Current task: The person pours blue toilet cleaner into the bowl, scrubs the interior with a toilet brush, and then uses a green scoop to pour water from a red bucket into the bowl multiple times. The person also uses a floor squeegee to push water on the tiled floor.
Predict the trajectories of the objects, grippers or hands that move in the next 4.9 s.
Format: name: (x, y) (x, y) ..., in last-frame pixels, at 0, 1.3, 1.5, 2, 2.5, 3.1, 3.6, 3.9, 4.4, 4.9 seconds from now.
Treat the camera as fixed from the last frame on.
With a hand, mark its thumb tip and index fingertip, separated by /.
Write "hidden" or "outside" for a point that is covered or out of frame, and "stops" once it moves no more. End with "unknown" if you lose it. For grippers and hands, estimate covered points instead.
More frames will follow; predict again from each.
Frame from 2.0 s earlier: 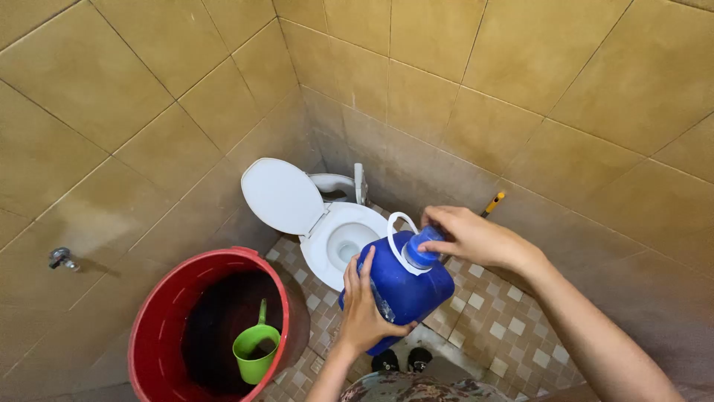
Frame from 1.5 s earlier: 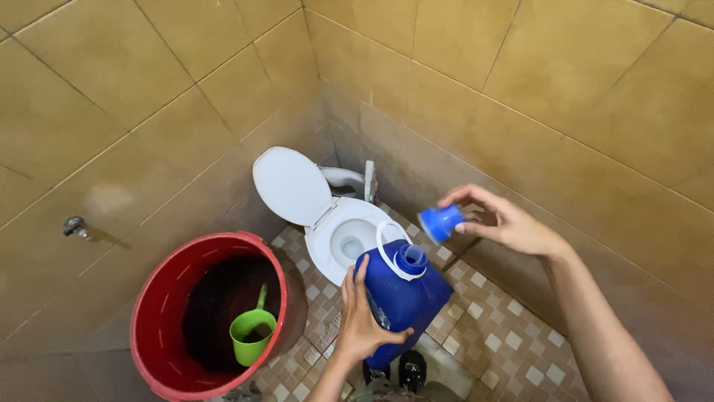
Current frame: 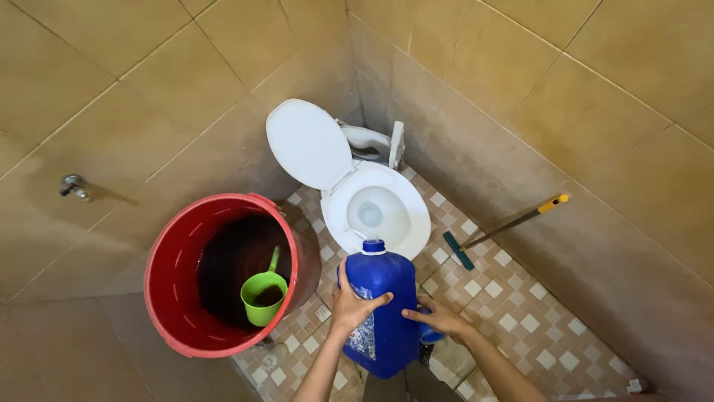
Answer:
large blue cleaner jug: (380, 307) (405, 295) (407, 292) (409, 286) (413, 284) (419, 277) (424, 281) (428, 283) (424, 280) (426, 291)
blue jug cap: (431, 332) (453, 301) (459, 295) (459, 286) (460, 279) (464, 271) (469, 275) (475, 276) (469, 273) (469, 281)
left hand: (390, 298)/(340, 257) (399, 267)/(353, 261) (399, 263)/(354, 261) (397, 257)/(356, 258) (396, 253)/(357, 260) (398, 246)/(365, 255) (401, 251)/(368, 259) (405, 253)/(373, 260) (399, 252)/(366, 260) (402, 261)/(371, 269)
right hand: (404, 314)/(414, 302) (421, 287)/(434, 281) (424, 283)/(439, 277) (422, 274)/(433, 274) (422, 269)/(437, 273) (426, 264)/(441, 264) (431, 268)/(449, 266) (436, 269)/(455, 267) (427, 265)/(443, 267) (429, 275)/(447, 276)

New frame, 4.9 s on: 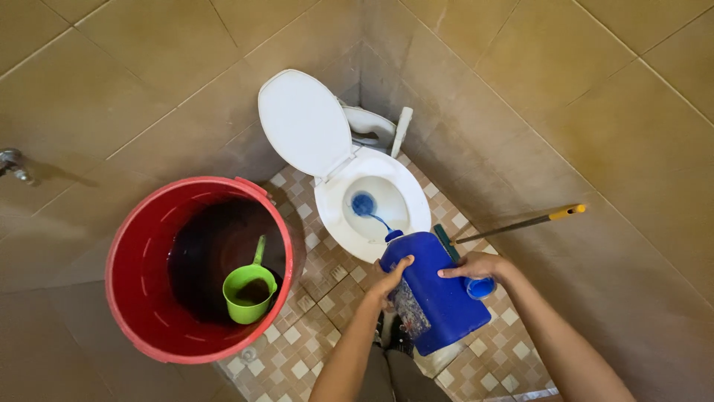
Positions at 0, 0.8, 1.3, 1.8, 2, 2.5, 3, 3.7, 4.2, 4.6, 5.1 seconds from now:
large blue cleaner jug: (433, 291) (435, 286) (426, 268) (434, 275) (445, 290) (500, 335) outside outside outside stops
blue jug cap: (480, 287) (482, 286) (478, 294) (515, 262) (508, 272) (585, 339) outside outside outside outside outside
left hand: (411, 258)/(375, 261) (414, 254)/(378, 253) (441, 275)/(389, 221) (438, 324)/(418, 240) (439, 342)/(431, 254) (482, 390)/(506, 293) outside/(591, 353) outside outside outside outside
right hand: (440, 277)/(454, 278) (443, 274)/(456, 271) (452, 279)/(461, 255) (527, 264)/(530, 245) (511, 283)/(520, 254) (583, 354)/(586, 318) outside outside outside outside outside

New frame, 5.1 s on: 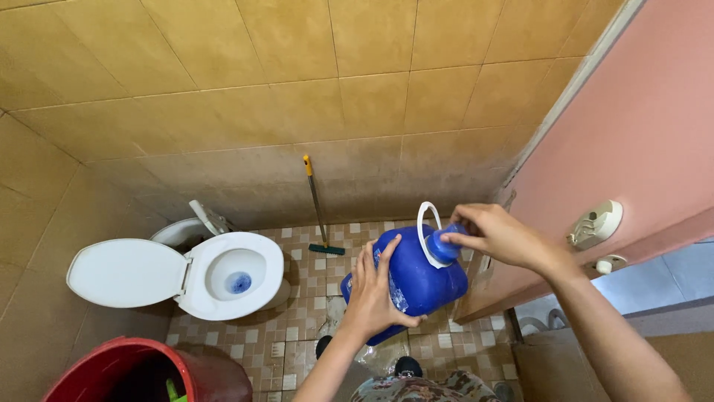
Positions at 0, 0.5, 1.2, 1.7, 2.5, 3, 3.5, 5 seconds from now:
large blue cleaner jug: (413, 276) (412, 277) (415, 276) (423, 280) (439, 289) (443, 291) (413, 282) (377, 304)
blue jug cap: (446, 243) (446, 244) (445, 239) (448, 241) (453, 261) (449, 268) (424, 266) (373, 296)
left hand: (420, 324)/(394, 238) (423, 323)/(395, 238) (420, 322)/(393, 234) (417, 324)/(398, 232) (431, 336)/(394, 241) (442, 251)/(440, 259) (437, 268)/(422, 273) (374, 288)/(372, 277)
right hand: (444, 240)/(452, 226) (442, 241)/(458, 227) (447, 248)/(449, 226) (444, 250)/(445, 226) (438, 257)/(443, 242) (444, 274)/(445, 247) (531, 336)/(550, 343) (390, 313)/(397, 316)

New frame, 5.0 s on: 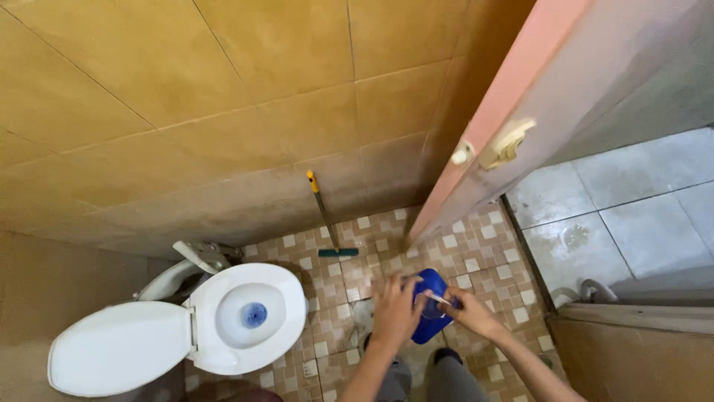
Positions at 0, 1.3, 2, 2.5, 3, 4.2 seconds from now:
large blue cleaner jug: (430, 306) (410, 222) (396, 225) stops
blue jug cap: (434, 306) (416, 220) (405, 211) stops
left hand: (428, 294)/(418, 279) (379, 281)/(382, 281) (369, 290)/(373, 291) (337, 351)/(340, 344) outside outside
right hand: (440, 307)/(447, 308) (425, 220)/(425, 222) (421, 220)/(420, 217) (365, 308)/(364, 308) (310, 361)/(309, 361) (299, 329)/(297, 323)

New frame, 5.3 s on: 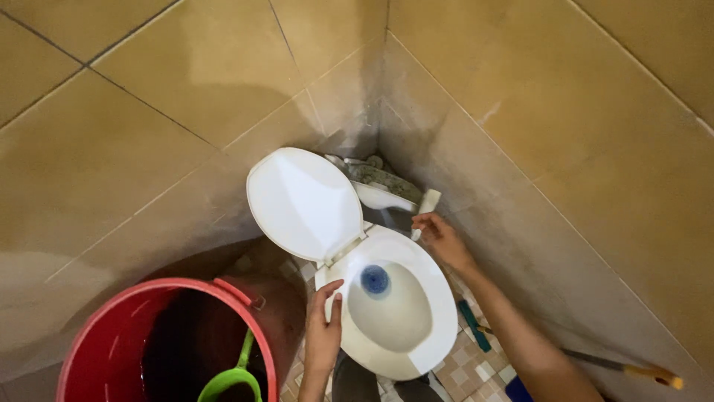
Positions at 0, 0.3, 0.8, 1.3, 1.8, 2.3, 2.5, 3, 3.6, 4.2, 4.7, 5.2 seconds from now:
cream toilet brush: (374, 164) (374, 164) (316, 171) (327, 150) (410, 167) (476, 227) (472, 255) (432, 308) (401, 285) (406, 280) (398, 271) (397, 270)
left hand: (338, 297)/(339, 283) (291, 271)/(289, 256) (271, 250)/(268, 236) (280, 235)/(280, 225) (355, 272)/(357, 260) (456, 287)/(466, 281) (459, 270)/(474, 266) (448, 339)/(446, 334) (370, 347)/(357, 323) (375, 336)/(362, 307) (376, 337)/(364, 306) (377, 334)/(367, 305)
right hand: (420, 227)/(415, 221) (361, 196)/(357, 192) (305, 191)/(298, 174) (328, 153)/(324, 152) (423, 174)/(430, 170) (516, 278)/(527, 280) (516, 313)/(529, 317) (468, 386)/(471, 357) (419, 310)/(417, 295) (425, 296)/(419, 283) (406, 282)/(408, 279) (401, 288)/(407, 285)

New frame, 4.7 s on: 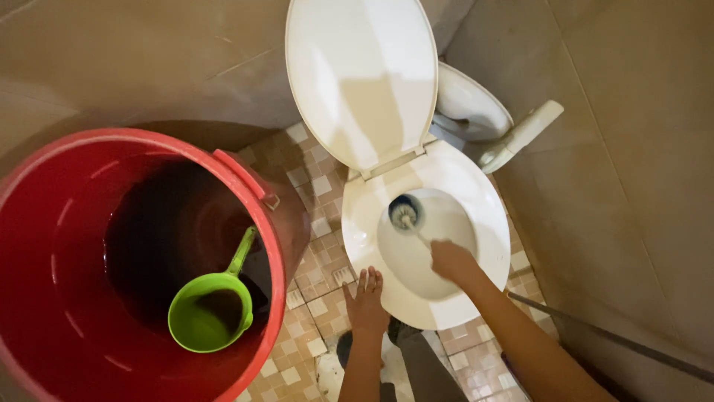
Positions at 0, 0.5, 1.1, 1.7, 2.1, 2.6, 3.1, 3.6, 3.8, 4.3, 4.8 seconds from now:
cream toilet brush: (422, 237) (418, 235) (425, 223) (427, 209) (442, 225) (435, 252) (418, 241) (413, 232) (420, 245) (428, 221) (420, 203)
left hand: (384, 306)/(378, 270) (388, 306)/(383, 269) (381, 294)/(385, 268) (378, 290)/(381, 271) stops
right hand: (435, 257)/(437, 253) (425, 260)/(431, 258) (446, 250)/(444, 246) (453, 226)/(453, 227) (479, 247)/(478, 247) (461, 284)/(465, 285) (428, 275)/(432, 274) (418, 252)/(424, 254) (433, 276)/(437, 272) (459, 242)/(459, 237) (448, 216)/(447, 217)

